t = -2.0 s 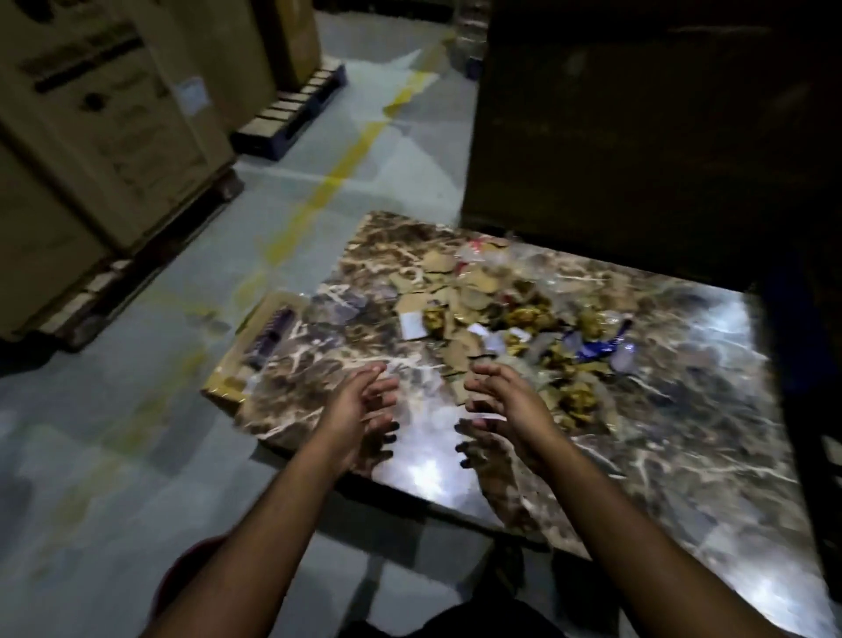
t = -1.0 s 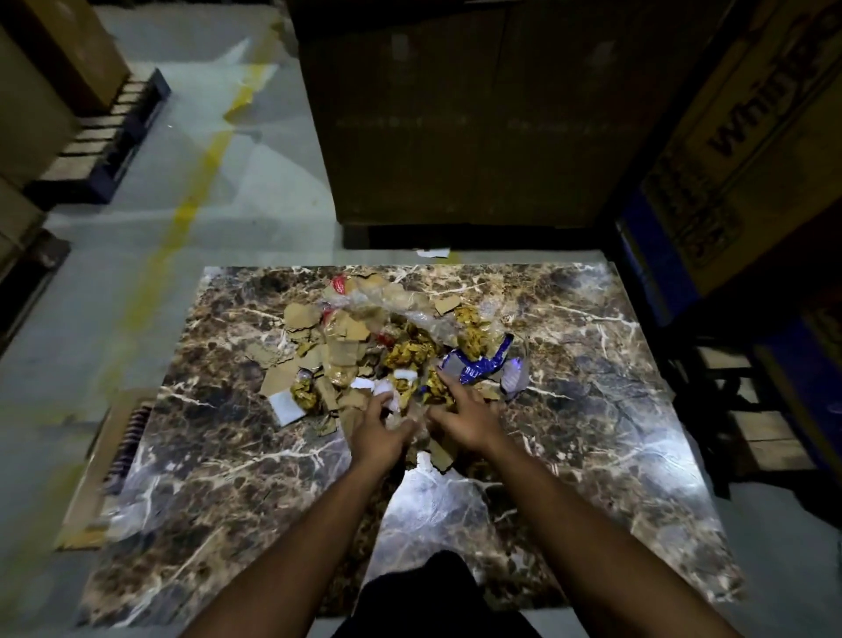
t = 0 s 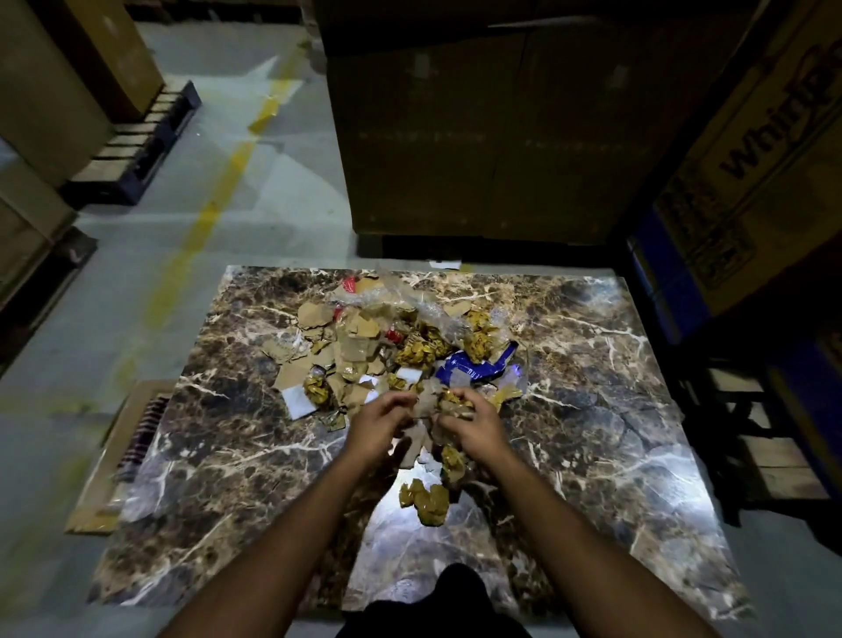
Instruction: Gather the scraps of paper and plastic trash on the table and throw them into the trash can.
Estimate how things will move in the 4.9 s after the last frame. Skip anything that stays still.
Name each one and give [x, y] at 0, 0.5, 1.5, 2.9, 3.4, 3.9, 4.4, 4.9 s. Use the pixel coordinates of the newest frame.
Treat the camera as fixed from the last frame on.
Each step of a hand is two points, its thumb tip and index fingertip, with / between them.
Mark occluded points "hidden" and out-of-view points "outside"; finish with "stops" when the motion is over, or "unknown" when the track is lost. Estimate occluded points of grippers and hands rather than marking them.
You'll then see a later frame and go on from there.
bunch of crumpled yellow tape and paper scraps: [434, 408] [473, 402] [438, 401] outside outside outside outside outside
left hand: [400, 406]/[416, 395] [416, 404]/[434, 379] [436, 379]/[432, 363] outside outside outside outside outside
right hand: [441, 424]/[444, 401] [458, 410]/[470, 392] [452, 371]/[444, 359] outside outside outside outside outside

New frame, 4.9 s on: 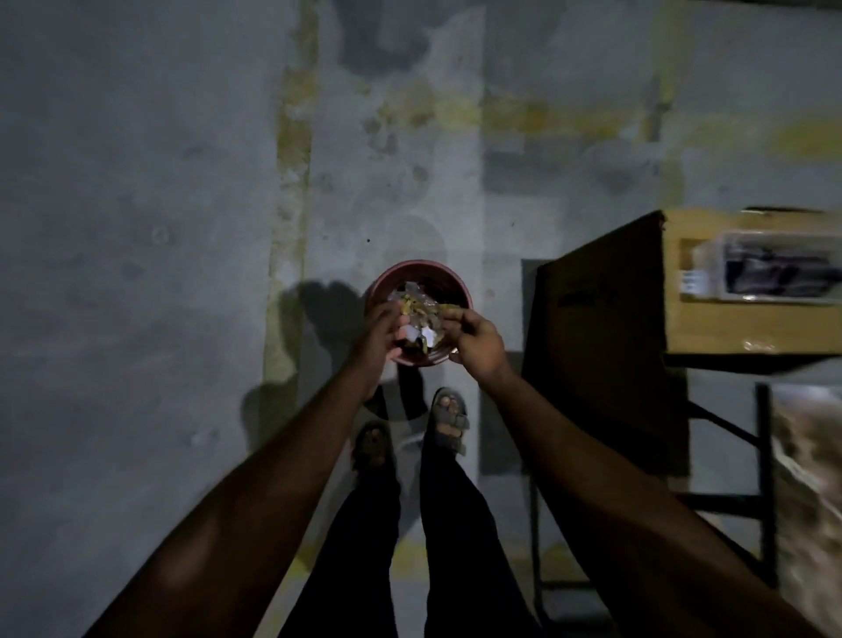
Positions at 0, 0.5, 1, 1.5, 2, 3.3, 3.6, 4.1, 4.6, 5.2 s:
left hand: [396, 310]/[406, 308] [795, 537]/[823, 541] outside outside outside outside outside outside outside outside
right hand: [444, 327]/[438, 321] outside outside outside outside outside outside outside outside outside

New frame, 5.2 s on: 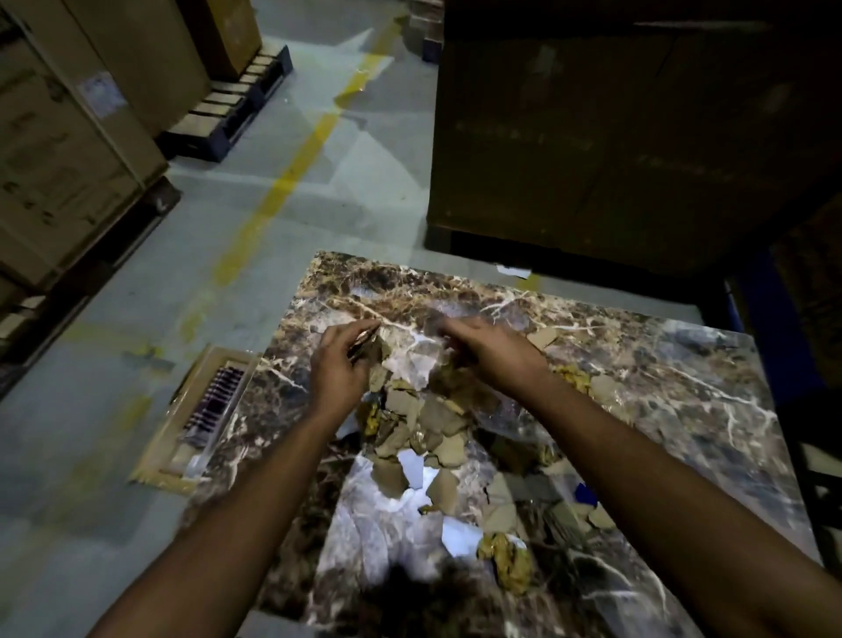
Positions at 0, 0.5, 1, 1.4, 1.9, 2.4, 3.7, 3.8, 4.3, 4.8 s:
bunch of cardboard scraps with red wrapper: [418, 362] [411, 418] [420, 423] [433, 411] [488, 388] [505, 386] [513, 415] [515, 417] [518, 418] [508, 417]
left hand: [359, 361]/[376, 324] [403, 424]/[394, 395] [407, 454]/[409, 405] [402, 434]/[410, 391] [423, 395]/[411, 355] [474, 405]/[483, 404] [531, 407]/[525, 392] [528, 406]/[527, 392] [543, 413]/[515, 381] [534, 410]/[497, 364]
right hand: [457, 354]/[434, 330] [428, 484]/[407, 411] [439, 439]/[420, 413] [456, 417]/[447, 384] [532, 391]/[552, 365] [537, 399]/[563, 391] [538, 400]/[517, 391] [541, 402]/[523, 387] [546, 409]/[519, 390] [547, 406]/[509, 375]

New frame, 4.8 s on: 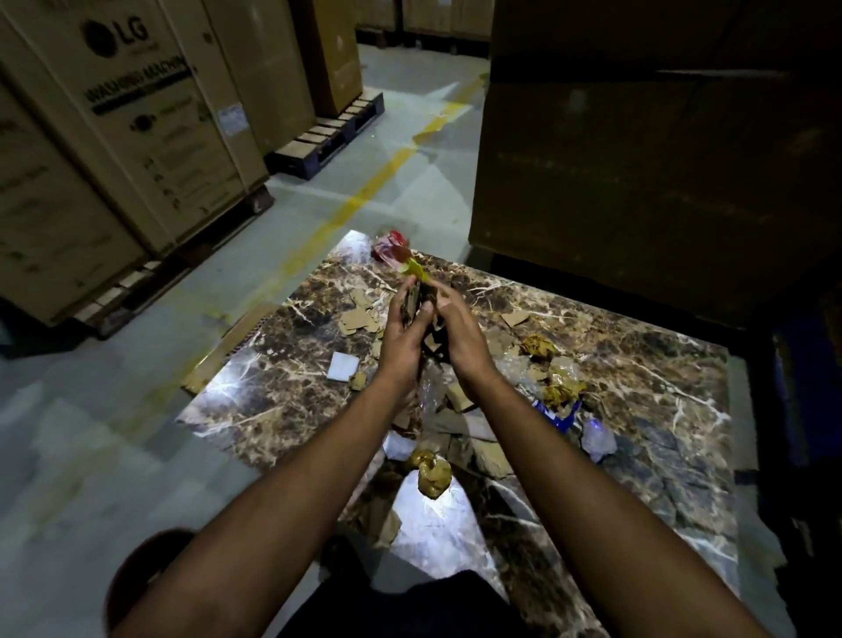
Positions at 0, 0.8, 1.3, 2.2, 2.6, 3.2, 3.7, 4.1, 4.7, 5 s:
bunch of cardboard scraps with red wrapper: [421, 313] [91, 417] outside [166, 585] [155, 589] [165, 585] [165, 585] [165, 585] [165, 585] hidden
crumpled yellow tape wad: [432, 474] [432, 474] [432, 474] [432, 474] [432, 474] [432, 474] [432, 474] [432, 474] [413, 462] hidden
left hand: [436, 305]/[422, 277] [113, 404]/[91, 382] outside [167, 578]/[169, 578] [150, 583]/[162, 585] [19, 623]/[47, 617] [145, 492]/[171, 480] [378, 520]/[383, 465] [394, 457]/[390, 448] [385, 401]/[384, 391]
right hand: [437, 295]/[424, 280] [114, 399]/[91, 391] outside [156, 574]/[157, 585] [161, 563]/[161, 559] [86, 570]/[73, 569] [191, 495]/[185, 483] [410, 462]/[400, 448] [431, 482]/[416, 456] [407, 406]/[405, 385]

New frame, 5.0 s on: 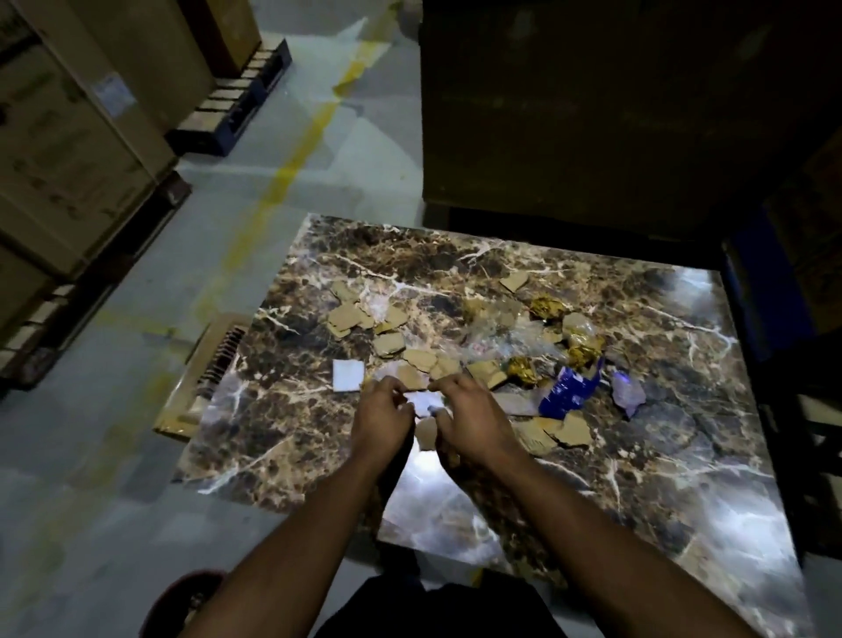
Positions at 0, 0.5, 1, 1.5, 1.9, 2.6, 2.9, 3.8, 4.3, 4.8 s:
bunch of clear plastic and tape scraps: [533, 342] [533, 342] [533, 342] [533, 342] [530, 344] [546, 347] [522, 354] [558, 339] [550, 342] [602, 345]
blue plastic wrapper: [570, 389] [570, 389] [570, 389] [570, 389] [570, 389] [570, 389] [570, 389] [566, 393] [558, 411] [550, 429]
white paper square: [347, 375] [384, 375] [402, 414] stops
left hand: [409, 406]/[405, 395] [386, 396]/[388, 364] [371, 344]/[366, 323] [439, 360]/[435, 337] [441, 329]/[437, 316] [501, 332]/[495, 318] [507, 340]/[509, 329] [489, 346]/[491, 322] [517, 336]/[520, 350] [422, 355]/[396, 313]
right hand: [440, 410]/[431, 386] [355, 332]/[339, 299] [403, 364]/[407, 347] [521, 297]/[522, 280] [549, 285]/[539, 295] [573, 324]/[581, 320] [519, 334]/[531, 317] [580, 321]/[593, 307] [561, 344]/[582, 327] [618, 346]/[638, 335]

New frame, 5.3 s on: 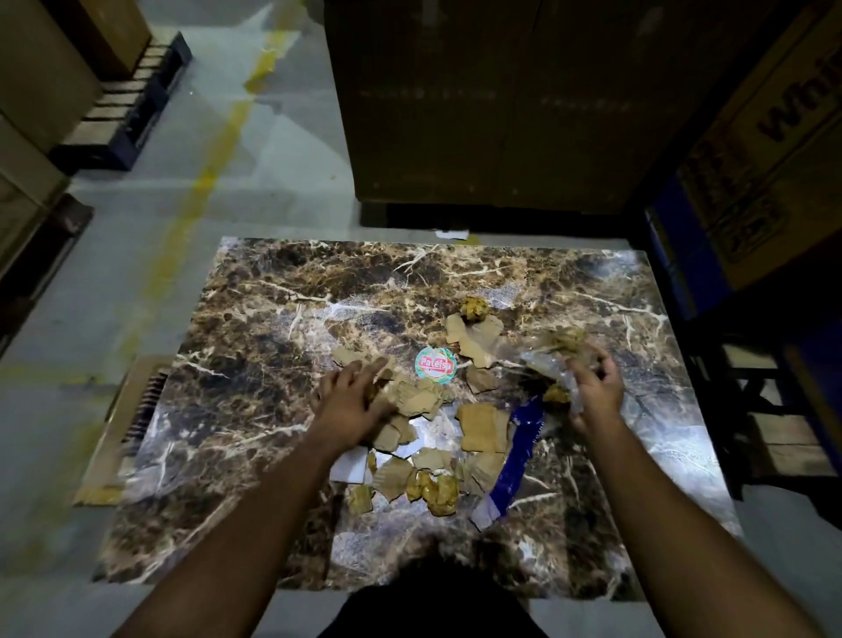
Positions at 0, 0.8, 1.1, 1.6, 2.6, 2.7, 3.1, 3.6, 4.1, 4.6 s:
bunch of clear plastic and tape scraps: [559, 358] [575, 371] [574, 367] [565, 377] [536, 409] [526, 404] [482, 395] [468, 390] [474, 372] [496, 333]
handful of torn cardboard scraps: [392, 401] [426, 405] [401, 423] [410, 439] [426, 410] [425, 409] [433, 406] [428, 406] [424, 392] [442, 361]
blue plastic wrapper: [516, 454] [546, 491] [550, 486] [557, 502] [571, 550] [559, 549] [544, 545] [528, 521] [540, 507] [545, 483]
left hand: [398, 399]/[384, 356] [411, 406]/[422, 386] [379, 403]/[378, 390] [431, 448]/[413, 400] [414, 417]/[410, 405] [416, 394]/[408, 402] [429, 394]/[426, 393] [419, 395]/[421, 395] [414, 379]/[417, 377] [426, 345]/[420, 334]
right hand: [562, 360]/[582, 342] [585, 383]/[598, 366] [584, 376]/[600, 358] [576, 387]/[589, 367] [542, 418]/[552, 394] [533, 421]/[543, 394] [481, 411]/[484, 381] [461, 413]/[466, 376] [477, 396]/[482, 362] [504, 355]/[512, 315]

